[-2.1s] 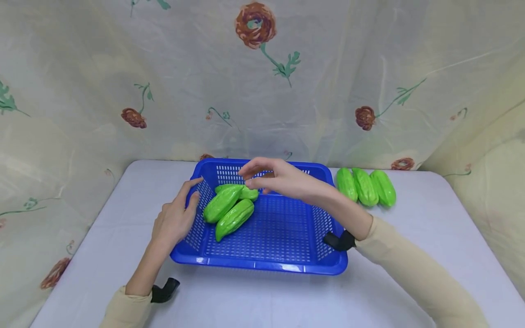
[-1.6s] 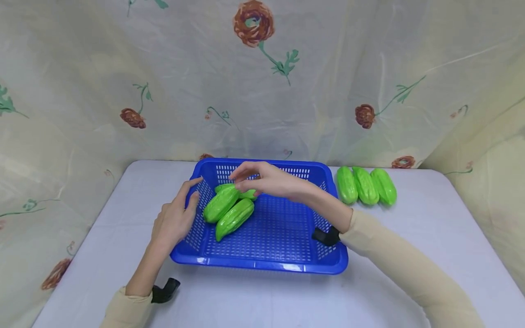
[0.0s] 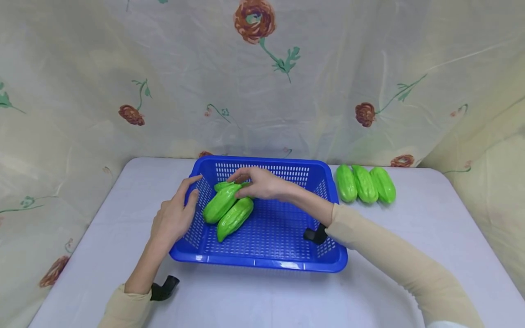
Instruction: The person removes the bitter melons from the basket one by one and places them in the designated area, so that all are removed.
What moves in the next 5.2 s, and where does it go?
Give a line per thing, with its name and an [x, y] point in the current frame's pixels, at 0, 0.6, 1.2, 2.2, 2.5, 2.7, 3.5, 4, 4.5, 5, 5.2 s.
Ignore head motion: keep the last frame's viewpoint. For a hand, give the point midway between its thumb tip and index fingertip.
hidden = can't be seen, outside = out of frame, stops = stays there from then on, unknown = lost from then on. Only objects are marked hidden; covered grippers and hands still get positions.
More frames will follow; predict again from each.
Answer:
green bitter melon: [221, 203] [220, 209] [231, 211] [239, 209] [254, 203] [266, 199] [319, 185] [373, 176] [396, 177] [416, 182] [419, 184]
right hand: [240, 188] [240, 191] [238, 185] [241, 180] [252, 174] [263, 170] [316, 158] [367, 153] [391, 158] [409, 164] [410, 167]

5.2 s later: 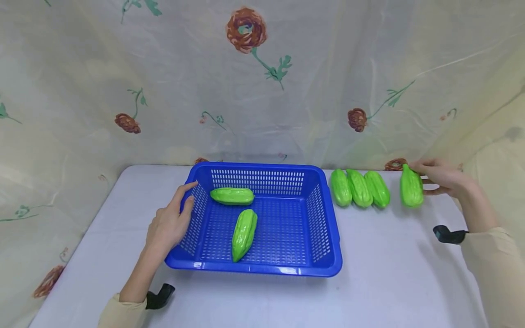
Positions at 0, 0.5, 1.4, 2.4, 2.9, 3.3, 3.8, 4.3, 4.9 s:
green bitter melon: [411, 187] [400, 190] [396, 191] stops
right hand: [403, 170] [393, 169] [393, 169] [344, 156] [303, 173] [271, 182] [250, 187] [239, 195] [240, 207]

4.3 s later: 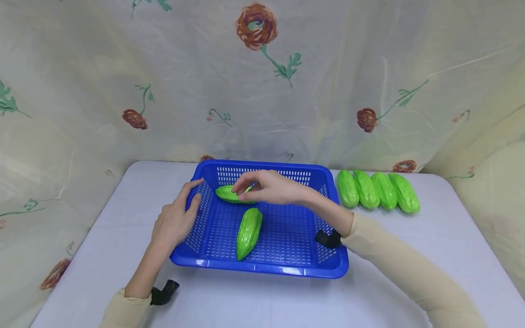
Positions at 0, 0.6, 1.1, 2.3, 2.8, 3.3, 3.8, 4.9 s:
green bitter melon: [249, 233] [249, 233] [249, 235] [252, 236] [249, 231] [244, 222] [259, 206] [335, 163]
right hand: [245, 194] [246, 205] [250, 215] [256, 227] [252, 221] [251, 211] [266, 196] [342, 158]

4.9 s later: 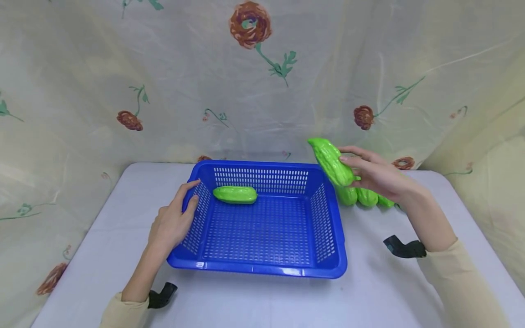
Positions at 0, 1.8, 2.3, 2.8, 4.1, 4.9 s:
green bitter melon: [332, 162] hidden [420, 192] stops

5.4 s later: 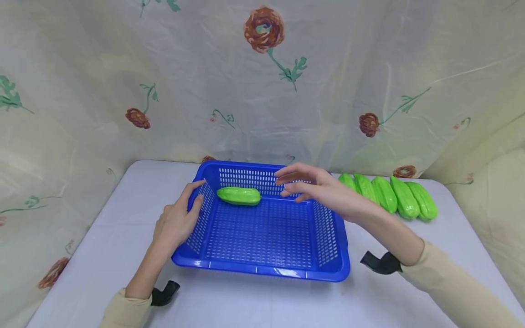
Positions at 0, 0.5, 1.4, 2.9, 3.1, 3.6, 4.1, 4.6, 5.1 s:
green bitter melon: [239, 195] [239, 195] [239, 195] [239, 203] [239, 203] [238, 203] [238, 196] [242, 187] [268, 175]
right hand: [286, 179] [276, 173] [252, 166] [250, 198] [250, 199] [250, 198] [250, 190] [255, 183] [281, 171]

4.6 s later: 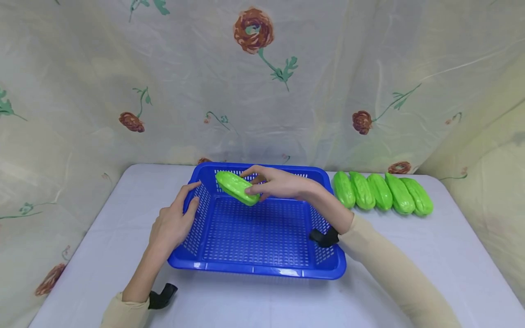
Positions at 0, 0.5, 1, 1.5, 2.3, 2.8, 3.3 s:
green bitter melon: [237, 188] [262, 175] [313, 163] [381, 160] [437, 189] [436, 198] [436, 198]
right hand: [250, 183] [275, 171] [325, 163] [387, 163] [431, 184] [437, 194] [438, 188]

